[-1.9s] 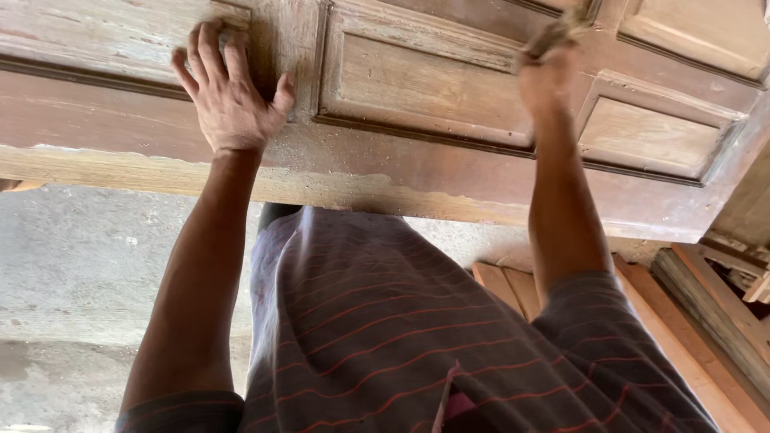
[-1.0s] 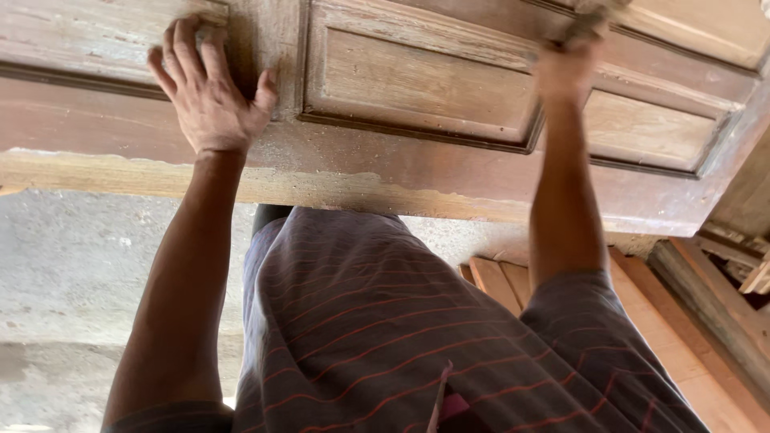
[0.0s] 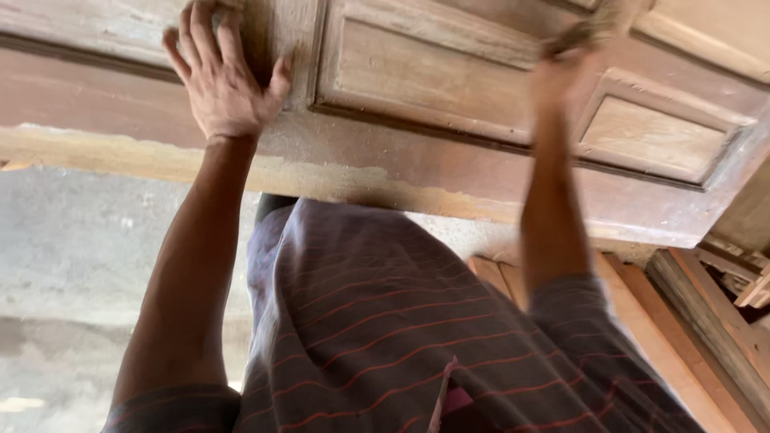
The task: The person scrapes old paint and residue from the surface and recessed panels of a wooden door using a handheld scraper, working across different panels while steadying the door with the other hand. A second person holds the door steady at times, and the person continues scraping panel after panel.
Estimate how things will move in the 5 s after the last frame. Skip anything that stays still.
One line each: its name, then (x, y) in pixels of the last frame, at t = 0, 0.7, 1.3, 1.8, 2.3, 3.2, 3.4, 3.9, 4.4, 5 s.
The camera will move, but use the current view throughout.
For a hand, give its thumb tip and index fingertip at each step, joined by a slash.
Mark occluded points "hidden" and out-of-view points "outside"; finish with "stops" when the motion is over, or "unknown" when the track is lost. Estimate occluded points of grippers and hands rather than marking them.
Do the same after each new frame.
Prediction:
handheld paint scraper: (575, 36) (557, 81) (556, 95) (555, 99) (546, 94) (551, 81) (530, 87) (541, 86) (541, 81) (559, 65)
left hand: (276, 42)/outside (291, 93)/(243, 56) (289, 102)/(241, 65) (282, 99)/(235, 62) (268, 95)/(217, 55) (272, 84)/(221, 41) (274, 84)/(223, 44) (264, 77)/(213, 41) (273, 73)/(219, 33) (286, 71)/(230, 31)
right hand: (542, 19)/(534, 23) (536, 76)/(541, 69) (540, 91)/(549, 79) (538, 94)/(544, 86) (539, 98)/(541, 93) (527, 85)/(527, 84) (528, 87)/(535, 83) (531, 85)/(528, 77) (531, 70)/(537, 60) (532, 67)/(536, 62)

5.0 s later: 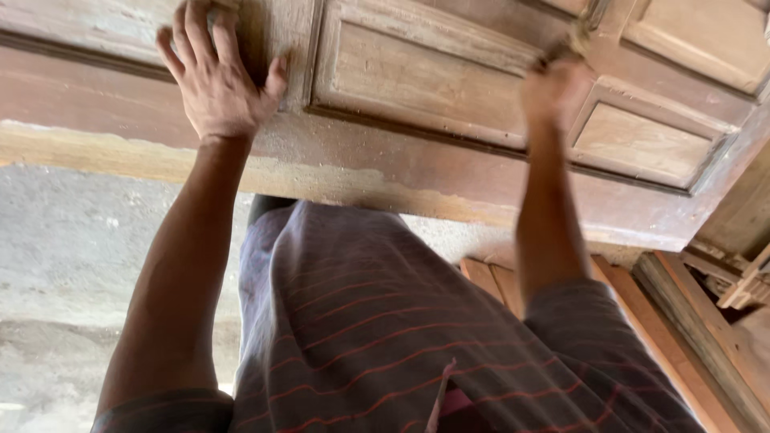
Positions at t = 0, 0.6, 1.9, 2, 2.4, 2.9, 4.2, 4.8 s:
handheld paint scraper: (571, 43) (493, 16) (452, 13) (560, 30) (505, 15) outside (399, 123) (415, 87)
left hand: (279, 41)/outside (282, 43)/outside (282, 37)/outside (282, 37)/outside (289, 35)/outside (287, 33)/outside (405, 129)/(395, 85) (439, 100)/(436, 79)
right hand: (542, 46)/(547, 40) (517, 30)/(517, 15) (469, 20)/(480, 13) (538, 21)/(548, 18) (504, 24)/(515, 19) outside (375, 130)/(387, 113) (401, 94)/(421, 86)

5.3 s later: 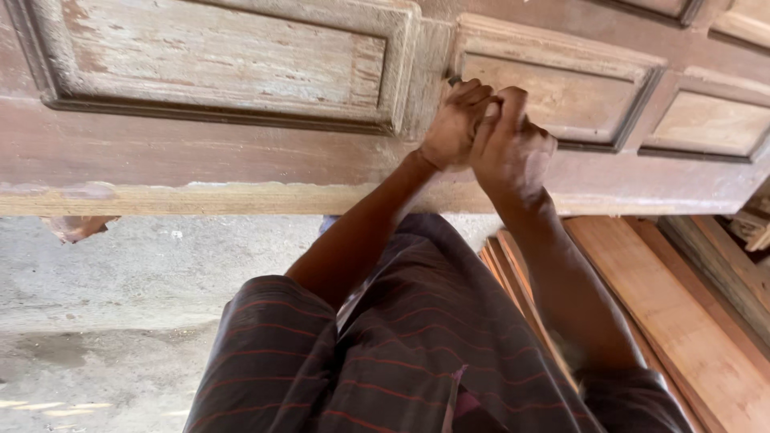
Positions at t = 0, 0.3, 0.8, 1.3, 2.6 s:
handheld paint scraper: (479, 106) (470, 144) (468, 133) (478, 91) (488, 145)
left hand: (501, 117)/(498, 116) (488, 171)/(493, 160) (502, 152)/(492, 154) (524, 97)/(507, 104) (491, 165)/(488, 148)
right hand: (491, 108)/(498, 106) (484, 138)/(486, 131) (492, 122)/(490, 122) (506, 91)/(511, 84) (468, 171)/(484, 150)

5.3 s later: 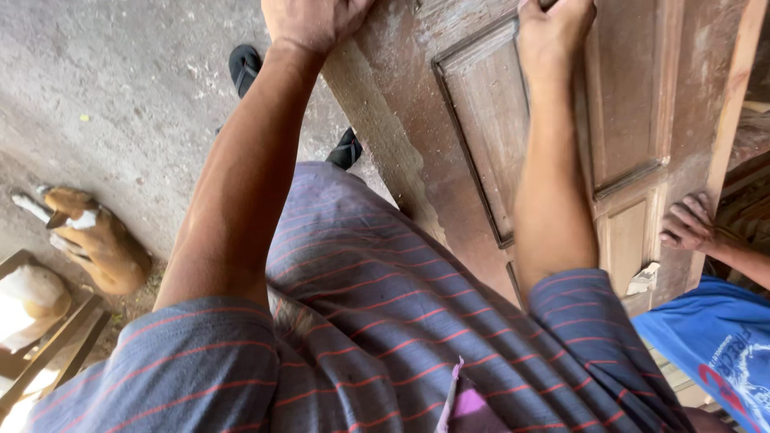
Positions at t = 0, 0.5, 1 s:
handheld paint scraper: (545, 5) (474, 25) outside
right hand: outside/(507, 10) (483, 20)/(485, 27) (495, 21)/(492, 26)

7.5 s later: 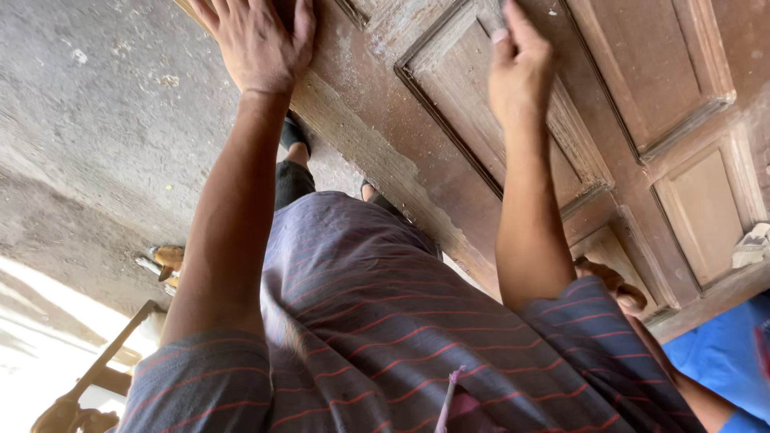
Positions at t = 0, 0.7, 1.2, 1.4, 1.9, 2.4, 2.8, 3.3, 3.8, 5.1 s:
handheld paint scraper: (499, 14) (479, 36) (408, 89) (427, 70) (478, 18) (407, 78) (485, 18) hidden hidden hidden
right hand: (472, 62)/(478, 34) (455, 75)/(454, 45) (440, 84)/(434, 54) (449, 71)/(443, 51) (457, 73)/(456, 49) (438, 91)/(442, 57) (477, 36)/(484, 7) (451, 71)/(454, 38) (446, 86)/(445, 55) (461, 80)/(455, 60)

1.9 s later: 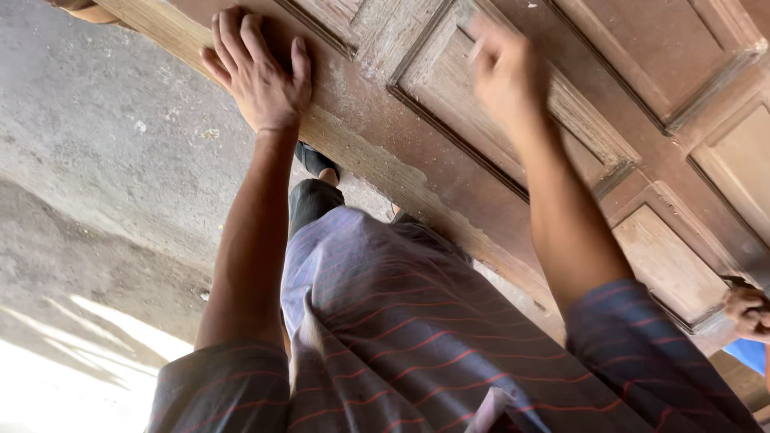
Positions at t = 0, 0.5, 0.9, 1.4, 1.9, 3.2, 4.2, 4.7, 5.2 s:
handheld paint scraper: (469, 19) (409, 90) (474, 18) hidden hidden hidden (476, 29) (415, 112) (470, 120)
right hand: (458, 76)/(453, 53) (441, 97)/(439, 64) (470, 36)/(471, 8) (451, 75)/(447, 43) (449, 90)/(443, 61) (463, 81)/(454, 64) (452, 89)/(449, 48) (448, 108)/(438, 89) (498, 132)/(477, 123)

